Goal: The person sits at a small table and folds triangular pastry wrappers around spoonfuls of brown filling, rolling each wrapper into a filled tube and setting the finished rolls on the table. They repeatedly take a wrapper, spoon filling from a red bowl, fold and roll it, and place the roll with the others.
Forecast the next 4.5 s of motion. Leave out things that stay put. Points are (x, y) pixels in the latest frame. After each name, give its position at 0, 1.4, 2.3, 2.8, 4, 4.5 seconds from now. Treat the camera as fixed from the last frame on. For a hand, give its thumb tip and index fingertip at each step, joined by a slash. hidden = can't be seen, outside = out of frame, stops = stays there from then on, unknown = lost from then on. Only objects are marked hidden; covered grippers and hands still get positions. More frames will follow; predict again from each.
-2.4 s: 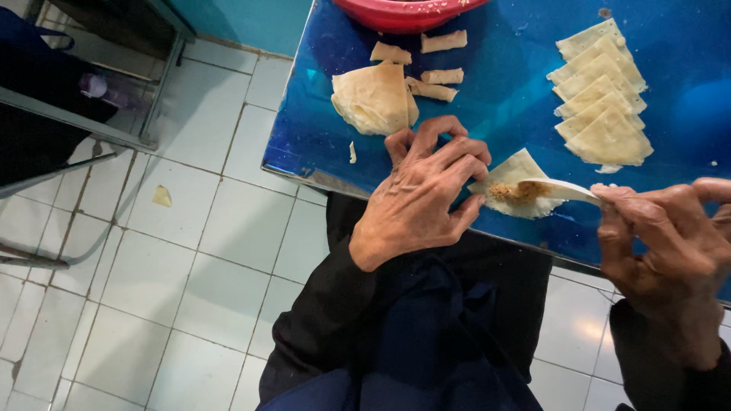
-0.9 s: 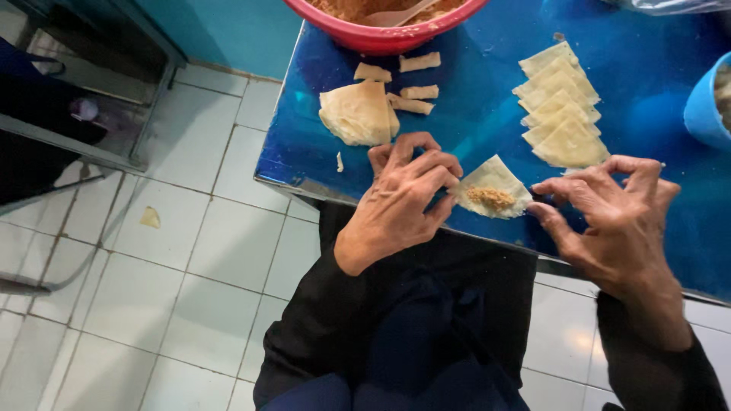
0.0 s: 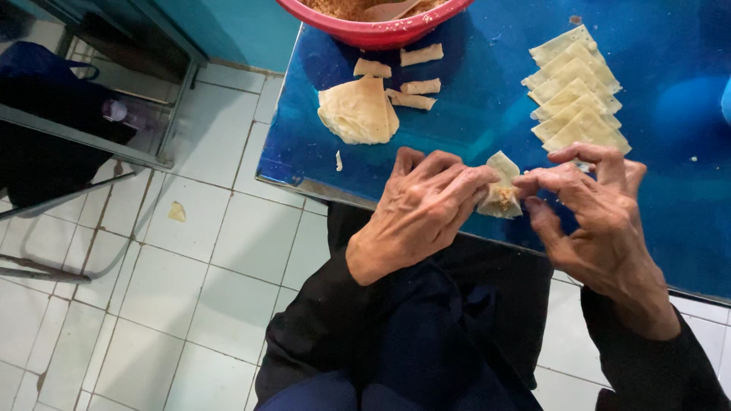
triangular pastry wrapper: (500, 187) (504, 178) (503, 174) (507, 168) (509, 132) (433, 49)
left hand: (484, 194)/(490, 179) (486, 193)/(497, 178) (493, 192)/(494, 181) (489, 183)/(496, 170) (415, 132)/(410, 84) (364, 118)/(340, 53)
right hand: (526, 206)/(522, 187) (515, 202)/(508, 179) (504, 197)/(509, 177) (513, 188)/(520, 169) (499, 146)/(517, 109) (440, 75)/(446, 48)

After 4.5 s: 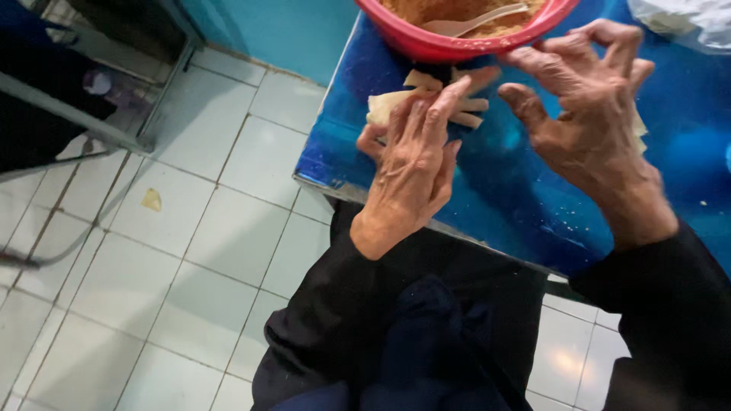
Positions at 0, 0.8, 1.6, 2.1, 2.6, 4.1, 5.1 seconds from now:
white plastic spoon: (471, 23) (471, 23) (471, 23) (471, 23) outside outside (606, 202)
triangular pastry wrapper: hidden (637, 170) (661, 153) (579, 190) (538, 119) (565, 180) (603, 207)
left hand: (450, 143)/(459, 81) (567, 196)/(624, 166) (573, 193)/(630, 117) (515, 208)/(527, 199) (511, 171)/(510, 142) (521, 206)/(521, 189) (541, 215)/(540, 204)
right hand: (522, 111)/(530, 87) (619, 195)/(633, 182) (657, 164)/(660, 164) (617, 181)/(618, 174) outside outside (663, 218)/(654, 204)

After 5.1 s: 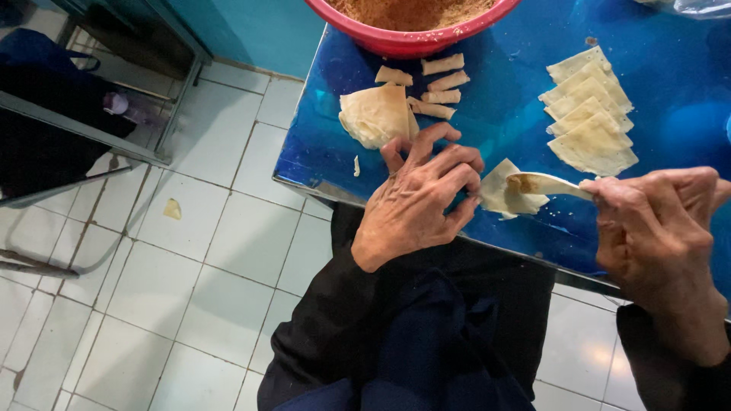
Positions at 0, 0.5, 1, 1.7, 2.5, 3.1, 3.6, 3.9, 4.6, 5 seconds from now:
white plastic spoon: (548, 185) (558, 189) outside (430, 19) stops
triangular pastry wrapper: (508, 192) (505, 194) (503, 188) (513, 194) (523, 195) (522, 192) (516, 180) (512, 182) (512, 176) (514, 174)
left hand: (474, 203)/(469, 192) (468, 203)/(465, 194) (470, 204)/(467, 177) (480, 204)/(474, 199) (502, 198)/(515, 186) (509, 209)/(510, 202) (502, 208)/(503, 191) (500, 200)/(510, 178) (501, 198)/(511, 168) (506, 190)/(507, 175)
right hand: (606, 198)/(593, 185) (614, 202)/(608, 190) outside (548, 215)/(559, 203) (539, 217)/(542, 196) (529, 229)/(530, 200) (522, 205)/(519, 188) (523, 201)/(519, 182) (524, 193)/(522, 172) (519, 197)/(522, 177)

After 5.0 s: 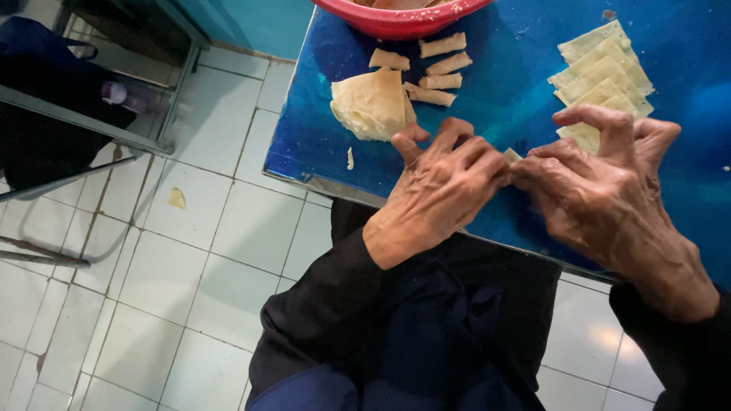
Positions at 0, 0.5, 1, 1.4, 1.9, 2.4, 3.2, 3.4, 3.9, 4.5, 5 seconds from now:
triangular pastry wrapper: (512, 163) (513, 161) (518, 164) (515, 157) (507, 142) (494, 119) (485, 117) (500, 128) (646, 217) (692, 197) (695, 201)
left hand: (503, 181)/(504, 166) (501, 174)/(505, 155) (502, 174)/(510, 157) (498, 166)/(505, 157) (436, 130)/(438, 85) (403, 116)/(384, 62) (402, 121)/(386, 70) (434, 141)/(416, 95) (639, 226)/(650, 209) (686, 202)/(691, 182) (693, 205)/(696, 185)
right hand: (517, 188)/(520, 167) (520, 184)/(522, 163) (520, 183)/(526, 164) (530, 171)/(532, 153) (507, 172)/(519, 121) (505, 131)/(507, 111) (498, 133)/(507, 117) (518, 139)/(529, 123) (650, 231)/(663, 216) outside outside

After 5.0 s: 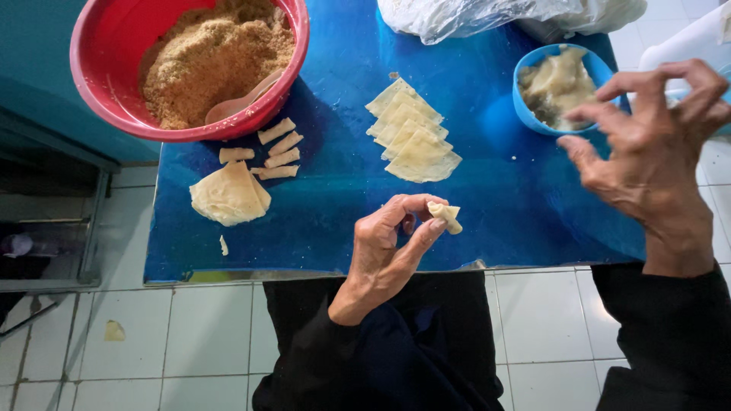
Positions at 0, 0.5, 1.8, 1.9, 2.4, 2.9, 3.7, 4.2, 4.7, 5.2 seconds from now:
triangular pastry wrapper: (445, 217) (453, 217) (466, 218) (466, 218) (468, 218) (447, 185) (333, 143) (269, 119) stops
triangular pastry wrapper: (424, 158) (424, 158) (424, 158) (424, 158) (424, 158) (424, 158) (437, 145) (470, 91) (391, 207) (372, 187)
left hand: (443, 221)/(443, 204) (448, 221)/(448, 204) (454, 238)/(458, 218) (456, 237)/(458, 217) (457, 238)/(458, 216) (415, 236)/(400, 221) (280, 163)/(246, 144) (387, 191)/(381, 143) (327, 259)/(326, 253) (299, 251)/(297, 215)
right hand: (562, 153)/(583, 139) (556, 157)/(583, 142) (447, 236)/(472, 221) (451, 238)/(476, 227) (459, 240)/(486, 236) (487, 237)/(507, 223) (436, 163)/(444, 156) (472, 105)/(479, 96) (362, 257)/(355, 246) (228, 31)/(240, 11)

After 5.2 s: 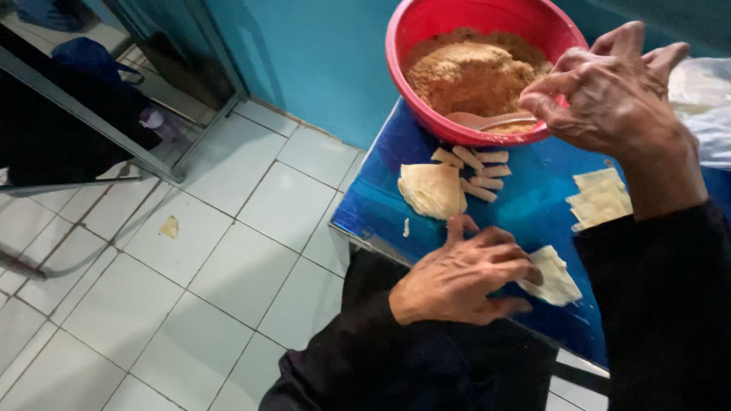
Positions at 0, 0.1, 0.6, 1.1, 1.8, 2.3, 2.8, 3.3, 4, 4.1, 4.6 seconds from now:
white plastic spoon: (489, 120) (485, 117) (478, 97) (480, 93) (536, 122) (478, 123) (541, 117) (589, 301) (582, 325) (585, 327) (601, 322)
triangular pastry wrapper: (549, 276) (542, 264) (515, 248) (511, 253) (531, 281) (524, 275) (528, 282) (552, 316) (565, 326) (565, 326) (558, 327)
left hand: (519, 313)/(532, 284) (517, 308)/(525, 272) (498, 286)/(507, 246) (495, 294)/(503, 251) (510, 292)/(507, 264) (506, 288)/(506, 258) (507, 294)/(506, 266) (521, 320)/(524, 298) (529, 332)/(536, 309) (529, 331)/(537, 308) (521, 330)/(521, 306)
right hand: (526, 108)/(540, 96) (508, 121)/(527, 104) (502, 97)/(512, 93) (515, 78)/(513, 80) (584, 111)/(577, 112) (491, 102)/(497, 106) (590, 112)/(570, 114) (629, 315)/(627, 305) (632, 358)/(640, 361) (628, 358)/(635, 359) (651, 349)/(655, 339)

